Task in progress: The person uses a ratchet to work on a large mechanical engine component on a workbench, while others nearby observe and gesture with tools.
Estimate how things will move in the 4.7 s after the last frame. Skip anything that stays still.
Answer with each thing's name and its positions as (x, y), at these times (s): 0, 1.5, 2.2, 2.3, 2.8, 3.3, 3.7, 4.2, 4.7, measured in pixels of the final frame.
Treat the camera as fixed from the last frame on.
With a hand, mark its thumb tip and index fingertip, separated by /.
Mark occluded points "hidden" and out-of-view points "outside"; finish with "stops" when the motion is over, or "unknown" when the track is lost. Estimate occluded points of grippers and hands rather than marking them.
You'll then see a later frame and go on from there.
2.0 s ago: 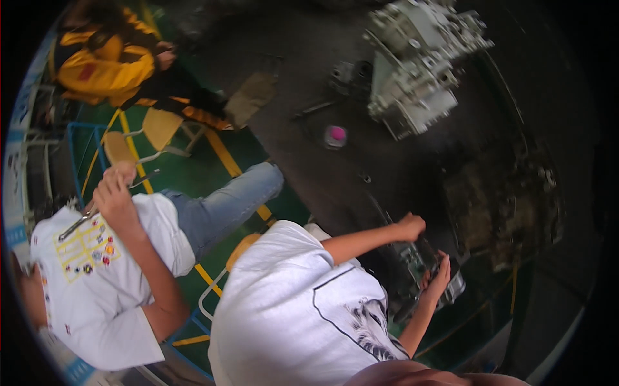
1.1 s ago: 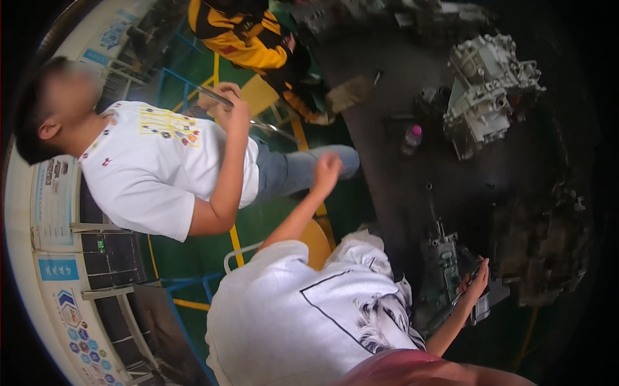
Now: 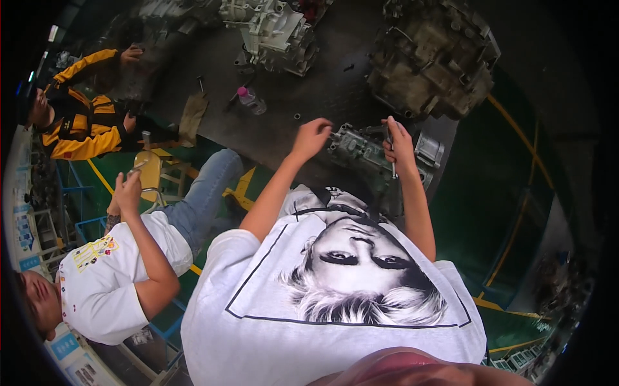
ratchet wrench with black grip and socket extension: (394, 162) (378, 129) (365, 146) (354, 141) (339, 102) (336, 110) stops
left hand: (328, 131)/(329, 126) (370, 133)/(369, 129) (358, 182)/(350, 167) (340, 170)/(326, 155) (309, 92)/(293, 86) (302, 110)/(286, 106) (301, 115)/(293, 108) (304, 114)/(295, 108) (302, 118)/(292, 113)
right hand: (391, 119)/(383, 125) (383, 105)/(377, 117) (384, 103)/(375, 108) (381, 106)/(380, 109) (381, 108)/(370, 114) (381, 101)/(371, 107) (367, 124)/(367, 117) (367, 119)/(372, 112) (365, 120)/(370, 112)

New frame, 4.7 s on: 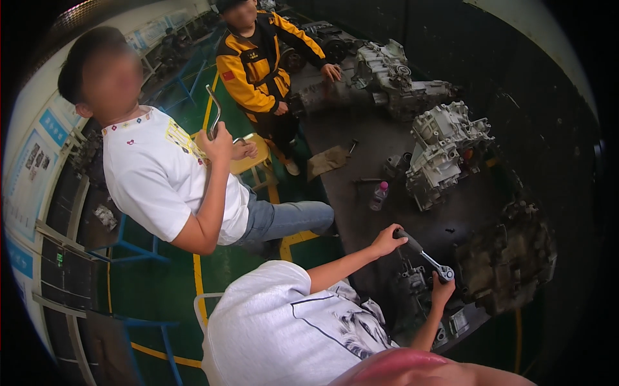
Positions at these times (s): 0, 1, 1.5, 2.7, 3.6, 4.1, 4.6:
ratchet wrench with black grip and socket extension: (425, 255) (422, 260) (422, 260) (420, 274) stops
left hand: (406, 238)/(402, 229) (402, 244)/(399, 234) (400, 248)/(397, 240) (402, 281)/(407, 269) (401, 278)/(405, 269) (401, 277)/(406, 268) (401, 280)/(400, 273)
right hand: (436, 273)/(443, 270) (436, 276)/(444, 272) (437, 275)/(443, 273) (439, 273)/(446, 272) (444, 259)/(442, 261) stops

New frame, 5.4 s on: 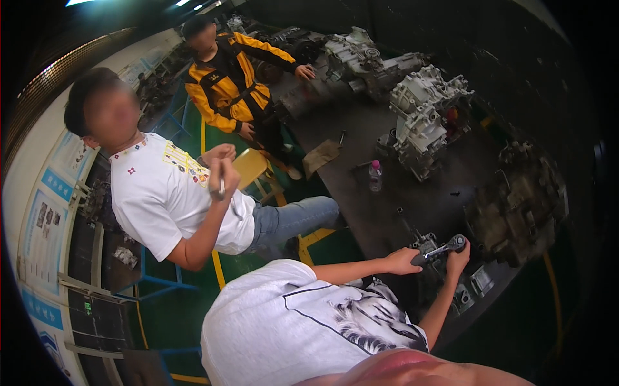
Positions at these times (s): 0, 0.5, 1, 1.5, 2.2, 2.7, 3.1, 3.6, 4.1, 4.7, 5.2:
ratchet wrench with black grip and socket extension: (432, 254) (434, 250) (451, 268) (461, 247) (478, 268) (462, 279) (460, 290) (457, 290) (454, 291) (450, 290) (448, 294)
left hand: (421, 270)/(416, 261) (418, 264)/(416, 257) (444, 290)/(436, 285) (441, 252)/(444, 247) (443, 255)/(444, 253) (446, 249)/(448, 248) (443, 254)/(447, 250) (444, 248)/(445, 247) stops
right hand: (453, 243)/(461, 237) (452, 252)/(458, 232) (461, 243)/(466, 236) (452, 245)/(461, 240) (468, 260)/(477, 257) (452, 277)/(462, 271) (448, 289)/(458, 281) (445, 289)/(456, 281) (443, 290)/(454, 283) (441, 290)/(451, 283) (438, 294)/(448, 287)

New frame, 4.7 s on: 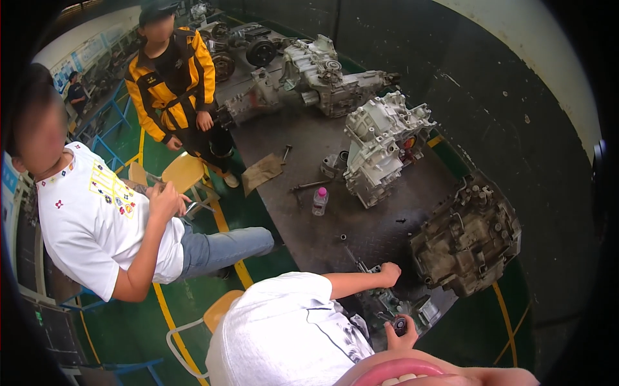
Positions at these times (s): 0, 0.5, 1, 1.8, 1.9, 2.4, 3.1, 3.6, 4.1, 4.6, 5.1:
ratchet wrench with black grip and socket extension: (399, 325) (398, 329) (395, 330) (393, 327) (393, 327) (397, 320) (401, 314) (411, 312) (408, 313) stops
right hand: (390, 325)/(400, 319) (387, 329)/(397, 322) (384, 329)/(395, 322) (383, 328)/(394, 320) (383, 327)/(394, 320) (387, 321)/(397, 314) (391, 314)/(402, 307) (402, 309)/(411, 302) (399, 311)/(408, 305) (396, 312)/(405, 306) (395, 314)/(404, 309)

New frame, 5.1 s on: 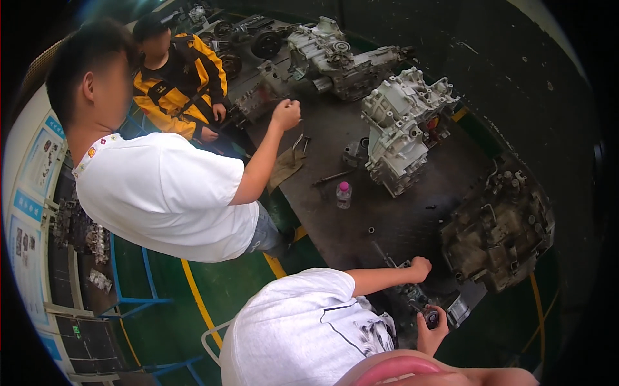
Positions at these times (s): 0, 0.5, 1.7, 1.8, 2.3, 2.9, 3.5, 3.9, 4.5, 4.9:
ratchet wrench with black grip and socket extension: (431, 317) (434, 321) (430, 318) (430, 317) (428, 314) (423, 326) (419, 332) (416, 339) (414, 347) (425, 336)
right hand: (421, 316)/(430, 311) (424, 318)/(434, 312) (419, 317)/(429, 311) (419, 316)/(430, 310) (418, 314)/(429, 306) (413, 323)/(424, 317) (411, 329)/(422, 324) (410, 335)/(421, 331) (409, 341)/(417, 337) (418, 333)/(428, 328)

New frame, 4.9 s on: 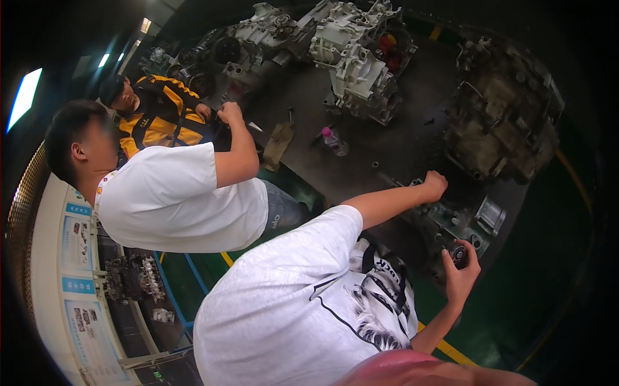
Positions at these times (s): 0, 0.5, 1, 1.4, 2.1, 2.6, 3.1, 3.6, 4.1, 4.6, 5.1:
ratchet wrench with black grip and socket extension: (458, 255) (473, 234) (469, 236) (468, 237) (464, 238) (461, 249) (457, 274) (470, 319) (456, 330) (453, 329) (452, 326)
left hand: (434, 192)/(436, 189) (435, 192)/(436, 188) (435, 191)/(436, 188) (438, 193)/(440, 189) (439, 190)/(440, 188) (440, 192)/(441, 188) (434, 189)/(434, 187) (428, 183)/(427, 180) stops
right hand: (449, 253)/(459, 245) (462, 231)/(472, 220) (457, 233)/(468, 225) (456, 234)/(466, 225) (453, 235)/(462, 225) (448, 246)/(458, 236) (450, 273)/(460, 263) (483, 330)/(488, 315) (493, 342)/(488, 334) (487, 343)/(482, 335) (486, 340)/(481, 332)

